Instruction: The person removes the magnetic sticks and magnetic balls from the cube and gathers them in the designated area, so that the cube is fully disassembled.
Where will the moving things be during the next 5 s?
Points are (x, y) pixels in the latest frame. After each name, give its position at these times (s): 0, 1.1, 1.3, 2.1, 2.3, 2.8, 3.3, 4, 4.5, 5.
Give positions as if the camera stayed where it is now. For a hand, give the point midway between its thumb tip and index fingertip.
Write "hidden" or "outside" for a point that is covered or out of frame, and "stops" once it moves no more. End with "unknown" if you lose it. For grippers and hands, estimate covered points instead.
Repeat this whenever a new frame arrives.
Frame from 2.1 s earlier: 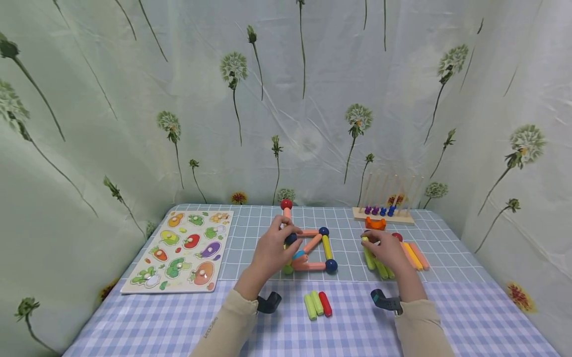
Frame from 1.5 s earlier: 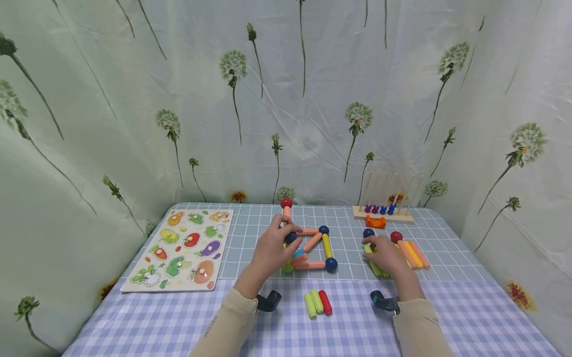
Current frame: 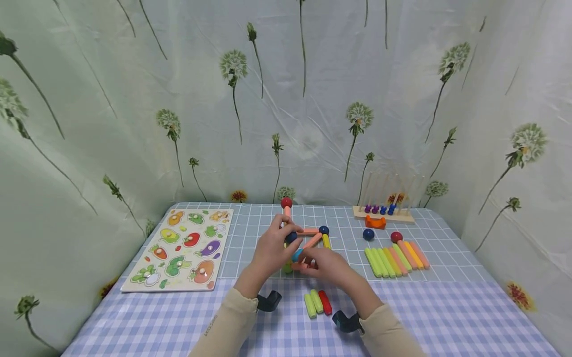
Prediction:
short pink magnetic stick: (303, 261) (328, 275) (340, 286) (332, 299) stops
dark blue magnetic ball: (291, 238) (291, 237) (291, 237) (291, 236) (289, 235) (291, 236) (312, 238) (323, 236) (333, 229) (335, 227)
long green magnetic stick: hidden hidden hidden hidden hidden hidden (298, 240) (305, 241) (313, 240) (316, 240)
long yellow magnetic stick: hidden hidden hidden hidden (289, 253) (289, 254) (309, 255) (319, 254) (328, 247) (330, 245)
short red magnetic stick: hidden hidden hidden hidden hidden hidden (285, 240) (289, 244) (293, 251) (296, 253)
long pink magnetic stick: (287, 213) (287, 213) (287, 213) (287, 213) (288, 218) (288, 218) (295, 225) (302, 227) (308, 228) (311, 228)
red magnetic ball: (286, 202) (286, 202) (286, 202) (286, 202) (286, 202) (285, 202) (279, 212) (280, 216) (284, 227) (287, 229)
long yellow magnetic stick: hidden hidden hidden hidden hidden hidden (279, 228) (280, 233) (284, 242) (286, 245)
left hand: (300, 237) (300, 238) (300, 238) (299, 238) (289, 231) (283, 260) (301, 274) (276, 246) (284, 254) (285, 259)
right hand: (297, 271) (321, 271) (330, 281) (324, 284) (326, 275) (323, 267) (328, 254) (316, 266) (321, 260) (325, 258)

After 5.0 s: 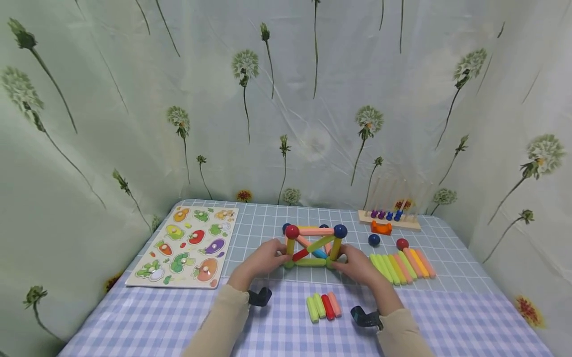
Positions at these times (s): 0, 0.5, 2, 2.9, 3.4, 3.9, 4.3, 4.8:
dark blue magnetic ball: (341, 231) (342, 238) (342, 235) (347, 231) (349, 229) (368, 215) (369, 227) (368, 241)
long green magnetic stick: (321, 243) (321, 246) (321, 245) (325, 241) (326, 240) (353, 237) (368, 256) (373, 268)
left hand: (289, 261) (295, 241) (302, 236) stops
right hand: (329, 262) (332, 256) (332, 235) (336, 229) (339, 226) (362, 213) (364, 227) (362, 243)

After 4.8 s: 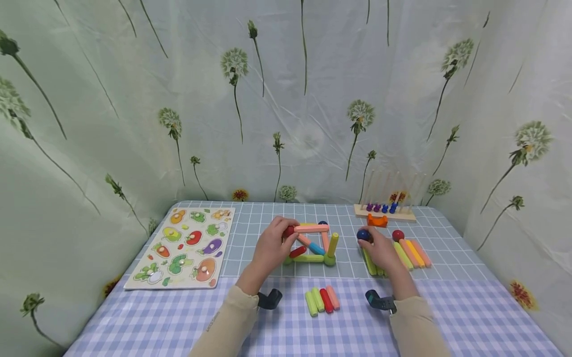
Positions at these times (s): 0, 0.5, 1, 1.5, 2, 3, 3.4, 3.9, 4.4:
long yellow magnetic stick: (333, 245) (333, 245) (333, 245) (333, 245) (333, 245) (332, 247) (344, 248) (346, 249) (362, 257)
right hand: (358, 237) (358, 237) (361, 235) (358, 234) (353, 258) (329, 242) (343, 244) (349, 247) (355, 251)

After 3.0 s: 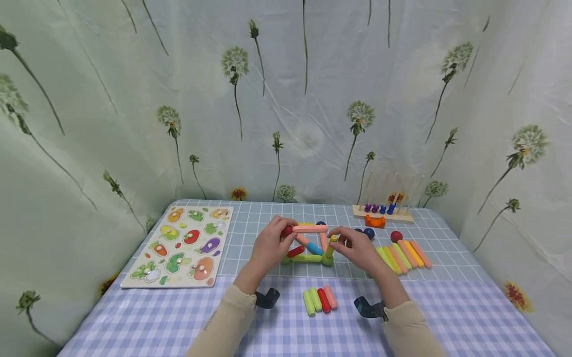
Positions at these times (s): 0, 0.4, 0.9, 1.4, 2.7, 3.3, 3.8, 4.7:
long yellow magnetic stick: (331, 247) (342, 248) (345, 249) (360, 257) (366, 265) stops
short red magnetic stick: (296, 252) (296, 252) (296, 252) (296, 252) (296, 252) (297, 260) (300, 266) (343, 290)
right hand: (328, 242) (342, 244) (347, 247) (354, 252) (312, 250) (292, 266) (294, 271) (334, 283)

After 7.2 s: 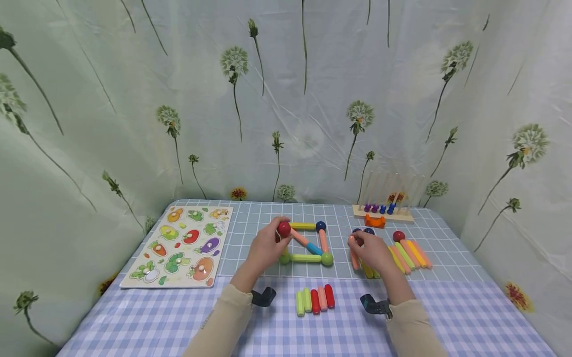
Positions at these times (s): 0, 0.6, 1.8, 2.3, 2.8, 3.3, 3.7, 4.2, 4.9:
red magnetic ball: (283, 228) (284, 228) (310, 239) (310, 238) (323, 237) (333, 229) (334, 230) (335, 228) (357, 223)
long yellow magnetic stick: hidden (284, 242) (307, 254) (306, 254) (318, 253) (328, 243) stops
left hand: (289, 231) (287, 250) (300, 268) (283, 249) (281, 256) (286, 262) stops
right hand: (348, 242) (349, 251) (322, 255) (310, 263) (313, 265) (321, 249) (327, 230) (328, 228) (355, 225)

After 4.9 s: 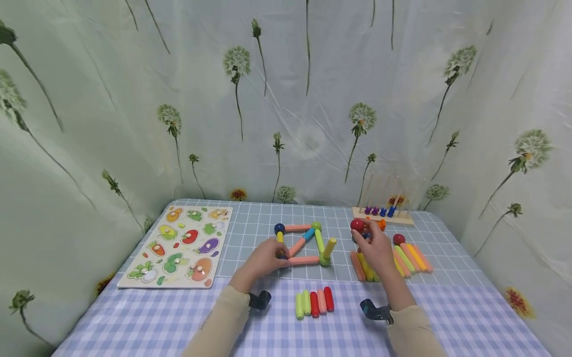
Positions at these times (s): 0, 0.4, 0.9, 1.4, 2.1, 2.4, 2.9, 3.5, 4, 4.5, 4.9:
red magnetic ball: (357, 225) (379, 234) (381, 233) stops
long yellow magnetic stick: (329, 248) (329, 248) (329, 248) (329, 247) (342, 251) (345, 253) (351, 264) (352, 267) hidden hidden hidden
right hand: (356, 227) (380, 238) (383, 236) (330, 244) (346, 247) (342, 249) (343, 252) (342, 264) (320, 261) (314, 256) (313, 257)

